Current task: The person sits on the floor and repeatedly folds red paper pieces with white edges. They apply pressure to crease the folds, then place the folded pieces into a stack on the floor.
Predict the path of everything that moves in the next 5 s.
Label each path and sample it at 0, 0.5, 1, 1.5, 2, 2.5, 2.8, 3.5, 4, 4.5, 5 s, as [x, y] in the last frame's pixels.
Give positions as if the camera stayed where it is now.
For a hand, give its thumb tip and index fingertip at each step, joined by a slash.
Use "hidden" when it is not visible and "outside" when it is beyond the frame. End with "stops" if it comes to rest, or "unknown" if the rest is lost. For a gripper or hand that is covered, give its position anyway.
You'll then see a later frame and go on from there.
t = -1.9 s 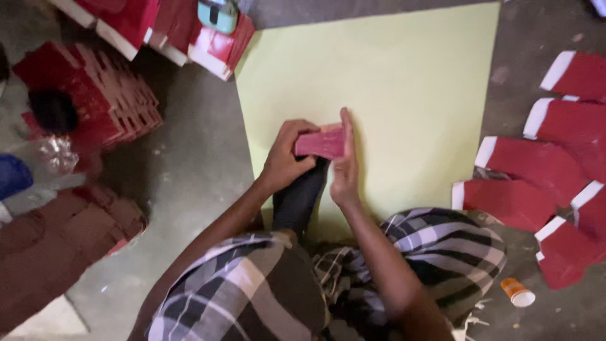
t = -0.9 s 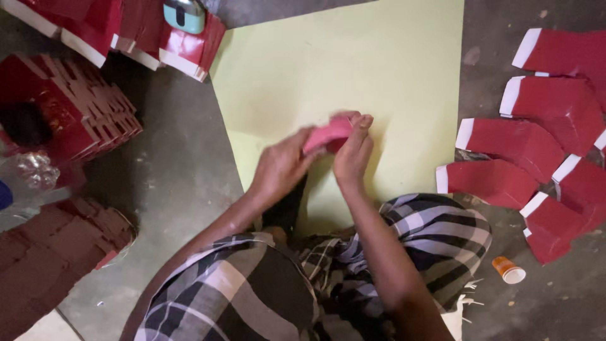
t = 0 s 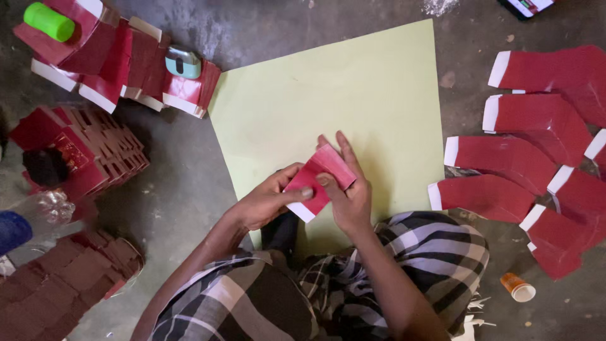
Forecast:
bundle of red paper pieces with white edge: [319, 180] [355, 160] [369, 159] [444, 164] outside outside outside [601, 51] [600, 53] [596, 52] outside
bundle of red paper pieces with white edge: [557, 74] [557, 74] [557, 74] [557, 74] [557, 74] [557, 74] [557, 74] [557, 74] [557, 74] [557, 74] [553, 90]
left hand: [308, 191]/[316, 177] [324, 173]/[333, 160] [329, 167]/[338, 160] [368, 163]/[371, 157] outside/[601, 73] [554, 55]/[543, 53] [561, 53]/[571, 48] [531, 53]/[556, 43] [541, 45]/[555, 42] [535, 49]/[547, 46] [496, 77]/[514, 54]
right hand: [323, 173]/[343, 136] [356, 181]/[384, 121] [346, 168]/[392, 132] [388, 173]/[395, 162] outside [594, 59]/[588, 68] [572, 64]/[576, 67] [567, 67]/[564, 75] [562, 74]/[553, 89] [565, 85]/[568, 96] [552, 132]/[544, 140]

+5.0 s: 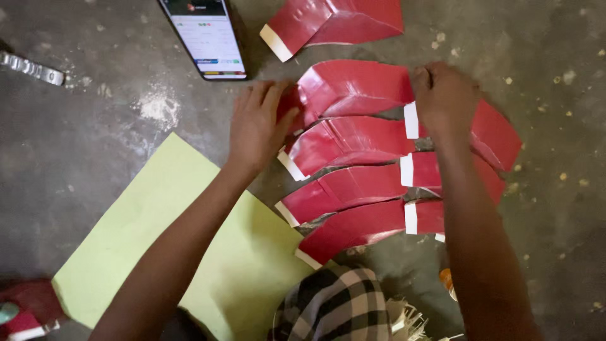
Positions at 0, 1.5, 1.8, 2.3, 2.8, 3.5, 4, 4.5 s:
bundle of red paper pieces with white edge: [350, 89] outside outside outside outside outside outside outside
left hand: [300, 114]/[292, 86] outside/[165, 301] outside [190, 336]/[162, 323] [200, 327]/[167, 308] outside/[204, 328] outside/[192, 330] [186, 338]/[165, 315]
right hand: [424, 77]/[429, 82] [245, 309]/[250, 274] outside outside/[164, 326] [186, 340]/[161, 325] outside/[188, 290] [190, 340]/[181, 300] outside/[172, 314]

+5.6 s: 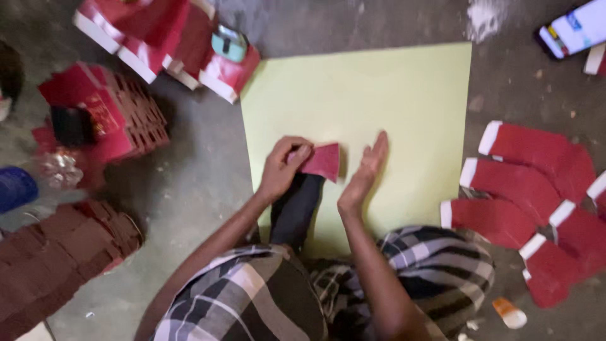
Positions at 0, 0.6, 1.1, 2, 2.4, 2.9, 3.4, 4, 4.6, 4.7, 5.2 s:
bundle of red paper pieces with white edge: [320, 160] [325, 146] [321, 142] [327, 143] [327, 146] [325, 149] [329, 154] [323, 151] [320, 139] [316, 155] [329, 163]
left hand: [312, 140]/[314, 137] [317, 155]/[313, 134] [322, 150]/[314, 126] [327, 158]/[322, 129] [326, 157]/[323, 133] [308, 138]/[313, 135] [313, 142]/[316, 142] [323, 164]/[319, 142] [309, 148]/[303, 126] [308, 164]/[308, 138] [308, 150]/[311, 149]
right hand: [351, 147]/[363, 123] [324, 187]/[336, 161] [328, 181]/[333, 163] [331, 175]/[337, 161] [330, 177]/[336, 160] [382, 152]/[393, 125] [357, 151]/[346, 125] [368, 145]/[336, 134] [315, 195]/[324, 158] [315, 187]/[351, 158] [346, 168]/[353, 137]

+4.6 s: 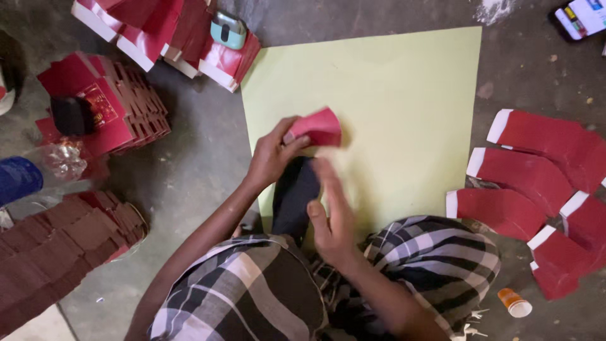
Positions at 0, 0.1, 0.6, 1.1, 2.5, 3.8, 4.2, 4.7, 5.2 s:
bundle of red paper pieces with white edge: [316, 129] [312, 146] [325, 154] [320, 152] [311, 160] [321, 140] [326, 136] [283, 68] [204, 27]
teal earbud case: [228, 30] [228, 30] [228, 30] [228, 30] [228, 30] hidden [201, 36] [209, 107] [208, 114]
left hand: [305, 138]/[298, 116] [304, 156]/[303, 128] [304, 141]/[306, 139] [317, 156]/[311, 136] [305, 190]/[301, 130] [219, 39]/[227, 11] [215, 66]/[193, 23] [214, 106]/[209, 88] [208, 109]/[216, 98]
right hand: [309, 190]/[318, 150] [309, 181]/[346, 150] [342, 160]/[350, 126] [363, 138]/[333, 133] [328, 175]/[361, 132] [334, 153]/[339, 138] [338, 148]/[342, 135] [304, 71]/[306, 50] [229, 16]/[225, 7]

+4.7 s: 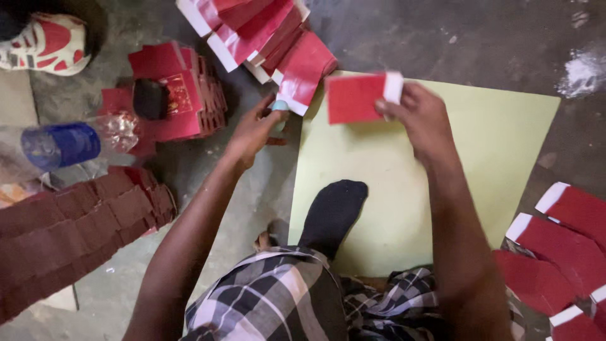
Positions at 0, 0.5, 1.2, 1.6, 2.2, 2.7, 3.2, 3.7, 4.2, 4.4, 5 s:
bundle of red paper pieces with white edge: [363, 98] [307, 43] [306, 52] [310, 47] [314, 53] stops
teal earbud case: [280, 114] [277, 121] [282, 109] [273, 87] [301, 46] [300, 53] [299, 60] stops
stack of red papers with white flaps: hidden hidden [468, 21] [468, 21] [468, 21] [468, 21] [438, 76] [461, 76] [451, 80] [491, 78] [415, 212]
left hand: [281, 113]/[277, 94] [274, 114]/[281, 105] [277, 104]/[288, 100] [286, 99]/[258, 65] [308, 65]/[291, 23] [380, 93]/[396, 77] [447, 30]/[471, 37] [459, 69]/[475, 75] [448, 56]/[456, 62] [450, 60]/[470, 50] [393, 208]/[397, 195]
right hand: [381, 106]/[386, 87] [332, 40]/[328, 30] [330, 51]/[327, 38] [328, 45]/[334, 24] [345, 57]/[360, 25] [380, 205]/[383, 194] [371, 211]/[369, 198] [376, 209]/[377, 197] [370, 209]/[372, 195] [379, 203]/[378, 195] [398, 220]/[398, 212]

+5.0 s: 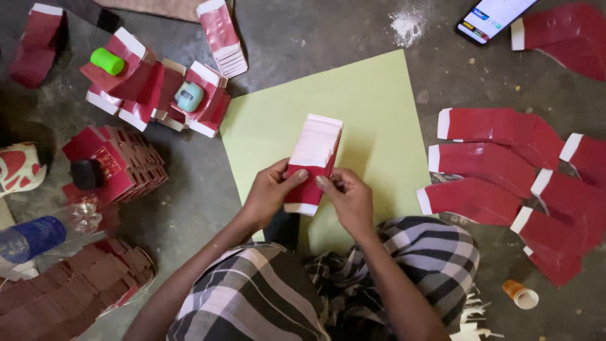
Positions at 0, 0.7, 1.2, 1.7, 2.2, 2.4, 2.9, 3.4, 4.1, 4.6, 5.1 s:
stack of red papers with white flaps: [312, 163] [308, 172] [312, 170] [321, 160] [322, 151] [306, 164] [308, 170] [301, 168] [258, 156] stops
left hand: [301, 170]/[306, 161] [301, 180]/[310, 171] [301, 182]/[309, 177] [303, 178]/[310, 172] [297, 156]/[300, 145] [294, 158]/[296, 147] [289, 173]/[293, 162] [285, 175]/[289, 156] [265, 128]/[290, 109] [297, 151]/[292, 128] [302, 143]/[299, 136]
right hand: [318, 180]/[318, 175] [312, 180]/[315, 178] [308, 183]/[309, 184] [313, 175]/[316, 175] [334, 158]/[333, 172] [317, 170]/[326, 184] [378, 110]/[397, 94] [365, 68]/[388, 41] [276, 137]/[297, 103] [291, 154]/[291, 135] [286, 146]/[286, 130]

